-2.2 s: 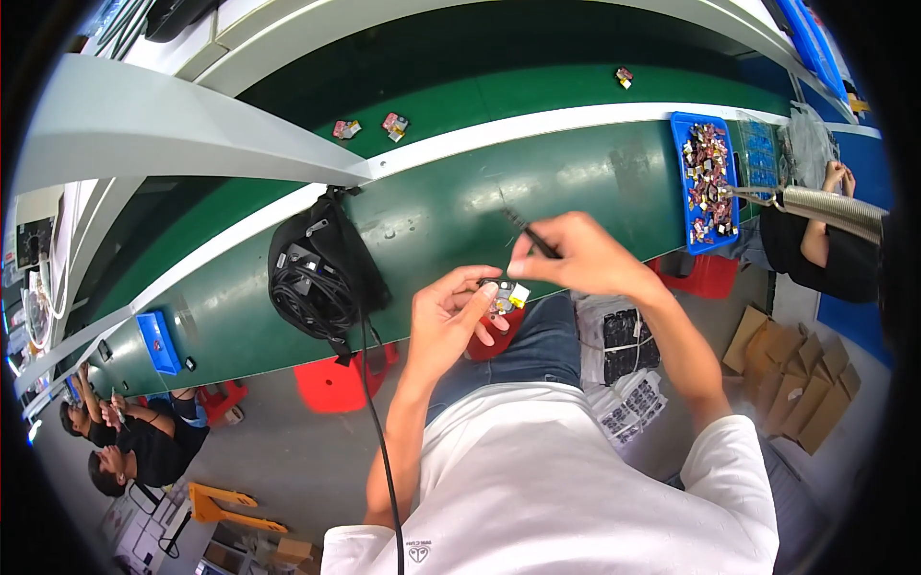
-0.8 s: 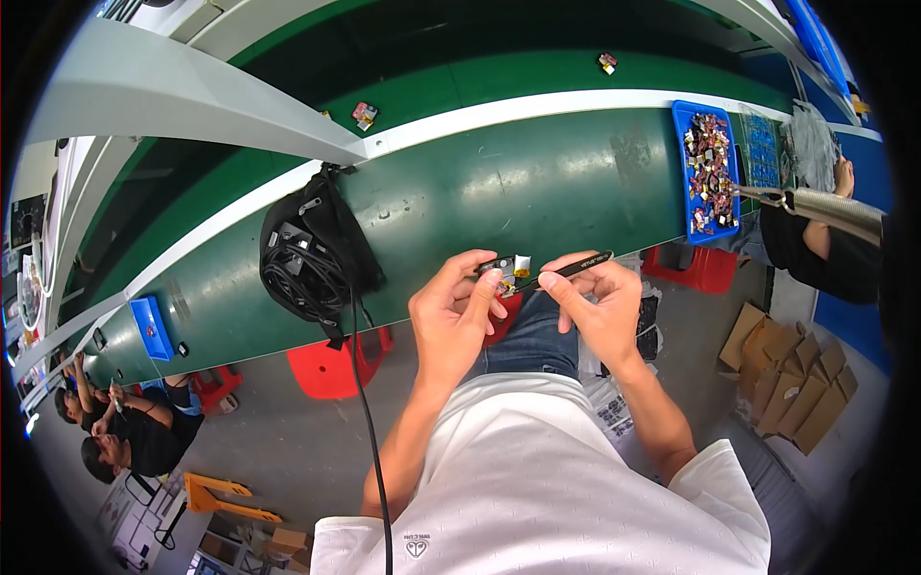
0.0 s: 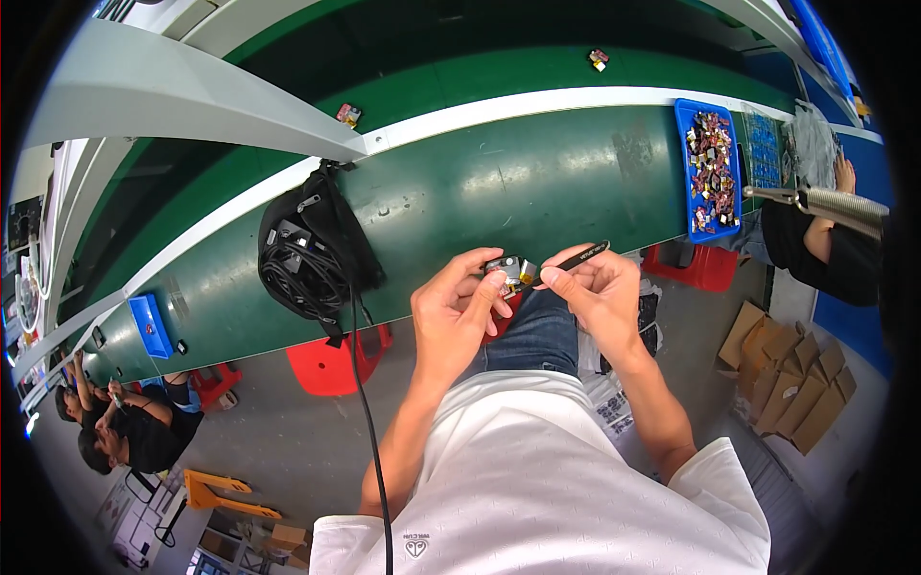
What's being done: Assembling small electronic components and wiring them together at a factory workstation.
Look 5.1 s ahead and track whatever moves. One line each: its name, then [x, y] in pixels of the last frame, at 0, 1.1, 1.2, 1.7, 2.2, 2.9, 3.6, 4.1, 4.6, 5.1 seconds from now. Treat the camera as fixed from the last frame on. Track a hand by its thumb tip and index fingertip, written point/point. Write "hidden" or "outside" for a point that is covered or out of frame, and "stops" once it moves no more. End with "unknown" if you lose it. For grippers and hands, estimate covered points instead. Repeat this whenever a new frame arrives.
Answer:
black tweezers: [570, 263] [573, 287] [573, 287] [571, 287] [570, 279] [563, 279] [570, 301] [574, 276] [572, 242] [612, 260]
small circuit module with battery: [511, 275] [508, 269] [506, 266] [499, 245] [491, 232] [488, 237] [501, 240] [495, 249] [454, 164] [392, 72]
left hand: [497, 275]/[497, 256] [488, 265]/[499, 254] [488, 264]/[499, 253] [484, 257]/[497, 246] [486, 260]/[496, 240] [484, 256]/[494, 246] [505, 275]/[504, 242] [479, 266]/[481, 249] [444, 178]/[442, 173] [417, 109]/[379, 102]
right hand: [548, 271]/[548, 263] [546, 289]/[551, 284] [544, 289]/[549, 284] [539, 287]/[545, 281] [539, 280]/[545, 274] [534, 284]/[544, 271] [535, 295]/[543, 291] [562, 268]/[564, 275] [556, 241]/[546, 250] [593, 251]/[588, 263]

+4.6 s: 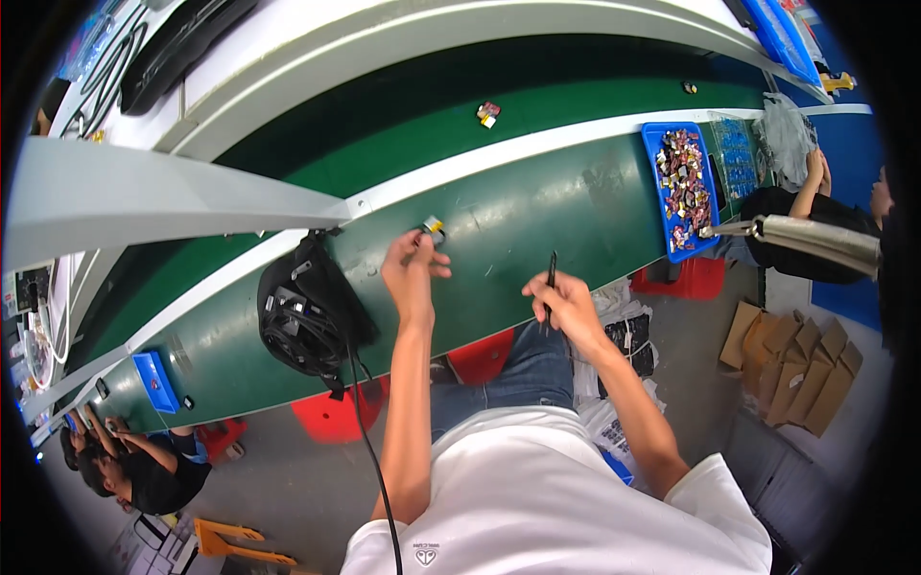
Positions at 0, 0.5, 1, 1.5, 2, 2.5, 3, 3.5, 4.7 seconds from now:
black tweezers: [551, 285] [593, 295] [492, 104] [473, 140] [483, 275] [517, 283] [523, 283] [551, 280] [546, 314]
small circuit module with battery: [432, 230] [367, 147] stops
small circuit module with battery: [488, 114] [488, 114] [464, 113] [448, 152] [483, 319] [469, 334] [480, 324] [487, 317] [484, 357]
left hand: [426, 236]/[424, 230] [396, 167]/[360, 162] [459, 360]/[459, 349] [442, 341]/[440, 328] [479, 309]/[477, 291] [477, 312]/[476, 291] [481, 310]/[479, 288] [474, 307]/[482, 297] [472, 314]/[477, 307]
right hand: [536, 286]/[528, 294] [575, 288]/[571, 300] [465, 121]/[486, 122] [453, 172]/[465, 167] [491, 325]/[495, 297] [495, 313]/[515, 303] [497, 303]/[512, 298] [541, 253]/[528, 286] [532, 322]/[534, 312]

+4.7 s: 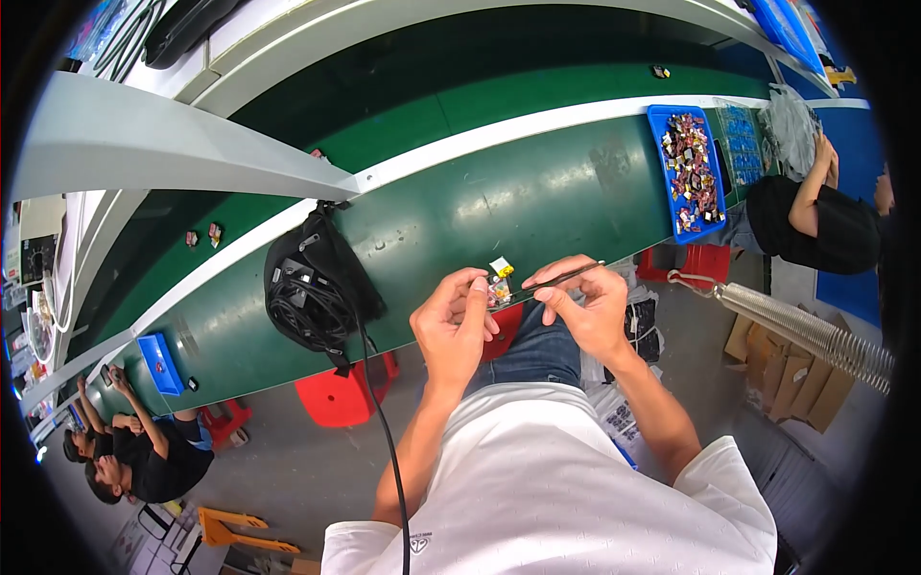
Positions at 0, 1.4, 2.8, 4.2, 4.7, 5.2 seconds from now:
black tweezers: [554, 282] [573, 301] [551, 330] [562, 278] [563, 293] [562, 298]
small circuit module with battery: [498, 283] [509, 302] [482, 287] [495, 283] [495, 286] [496, 293]
left hand: [480, 282]/[485, 275] [491, 295]/[508, 293] [466, 289]/[464, 281] [470, 285]/[485, 259] [463, 283]/[482, 262] [468, 284]/[484, 268]
right hand: [540, 289]/[542, 280] [556, 305]/[563, 303] [534, 320]/[534, 317] [542, 287]/[547, 275] [536, 298]/[539, 295] [533, 304]/[538, 298]

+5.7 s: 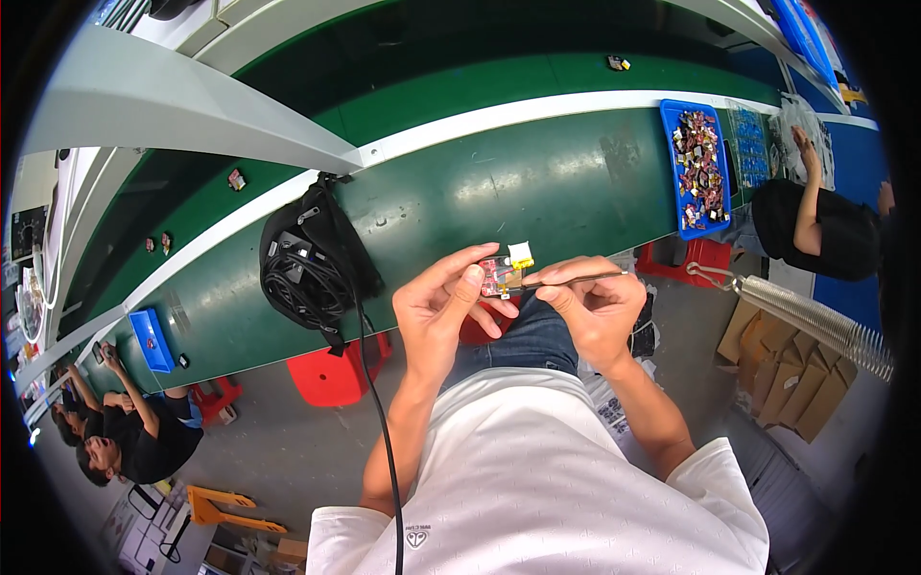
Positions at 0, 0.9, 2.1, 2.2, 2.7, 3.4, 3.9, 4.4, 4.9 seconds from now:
black tweezers: [571, 280] [568, 277] [569, 304] [571, 302] [566, 304] [571, 316] [554, 328] [578, 293] [577, 269]
small circuit module with battery: [502, 273] [500, 274] [510, 284] [510, 284] [514, 289] [514, 290] [507, 284] [511, 281] [499, 271]
left hand: [475, 264]/[491, 246] [474, 260]/[489, 255] [490, 273]/[494, 258] [495, 278]/[495, 257] [489, 280]/[497, 260] [488, 282]/[495, 260] [496, 281]/[494, 262] [491, 278]/[491, 255] [472, 265]/[475, 251]
right hand: [540, 288]/[543, 288] [541, 286]/[548, 272] [536, 307]/[545, 300] [537, 306]/[545, 299] [538, 306]/[550, 296] [539, 313]/[546, 311] [529, 317]/[532, 317] [558, 298]/[565, 290] [583, 253]/[574, 259]

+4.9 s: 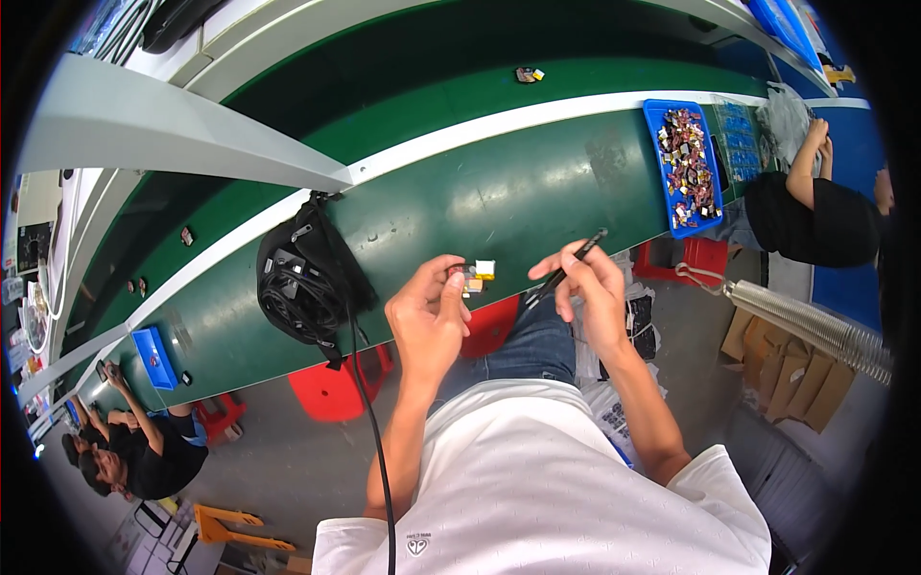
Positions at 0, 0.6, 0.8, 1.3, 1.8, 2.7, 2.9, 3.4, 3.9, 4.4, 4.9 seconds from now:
black tweezers: [561, 273] [575, 279] [584, 218] [545, 149] [507, 91] [571, 234] [571, 284] [569, 265] [558, 269] [561, 263] [568, 266]
small circuit module with battery: [472, 276] [370, 119] [345, 129] stops
small circuit module with battery: [528, 75] [528, 75] [528, 75] [509, 68] [499, 76] [476, 276] [479, 280] [509, 277] [517, 273] [513, 275] [523, 280]
left hand: [457, 275]/[460, 261] [375, 127]/[365, 127] [377, 159]/[338, 147] [458, 338]/[460, 329] [446, 315]/[447, 306] [462, 269]/[469, 263] [464, 273]/[468, 267] [477, 273]/[479, 265] [482, 272]/[484, 261] [481, 274]/[484, 265] [485, 277]/[490, 268]
right hand: [566, 256]/[557, 263] [570, 274]/[570, 311] [573, 211]/[567, 235] [507, 94]/[509, 66] [495, 100]/[503, 91] [557, 230]/[537, 260] [608, 228]/[572, 272] [566, 267]/[560, 261] [539, 279]/[549, 269] stops

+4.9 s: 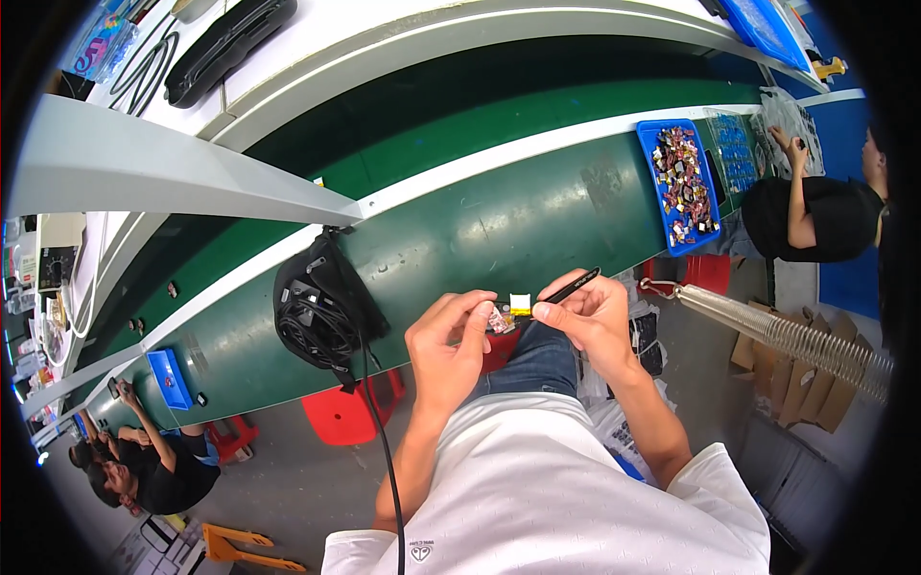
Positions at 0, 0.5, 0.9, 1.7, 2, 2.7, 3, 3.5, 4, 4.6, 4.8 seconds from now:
black tweezers: [564, 292] [562, 292] [561, 295] [559, 299] [563, 299] [567, 321] [565, 320] [560, 319] [560, 311] [561, 314] [564, 325]
right hand: [539, 308]/[545, 300] [538, 314]/[543, 304] [536, 315]/[541, 304] [535, 321]/[542, 309] [544, 315]/[550, 302] [534, 331]/[545, 322] [533, 328]/[544, 318] [529, 324]/[538, 315] [528, 320]/[539, 310] [526, 327]/[537, 314] [524, 334]/[538, 326]

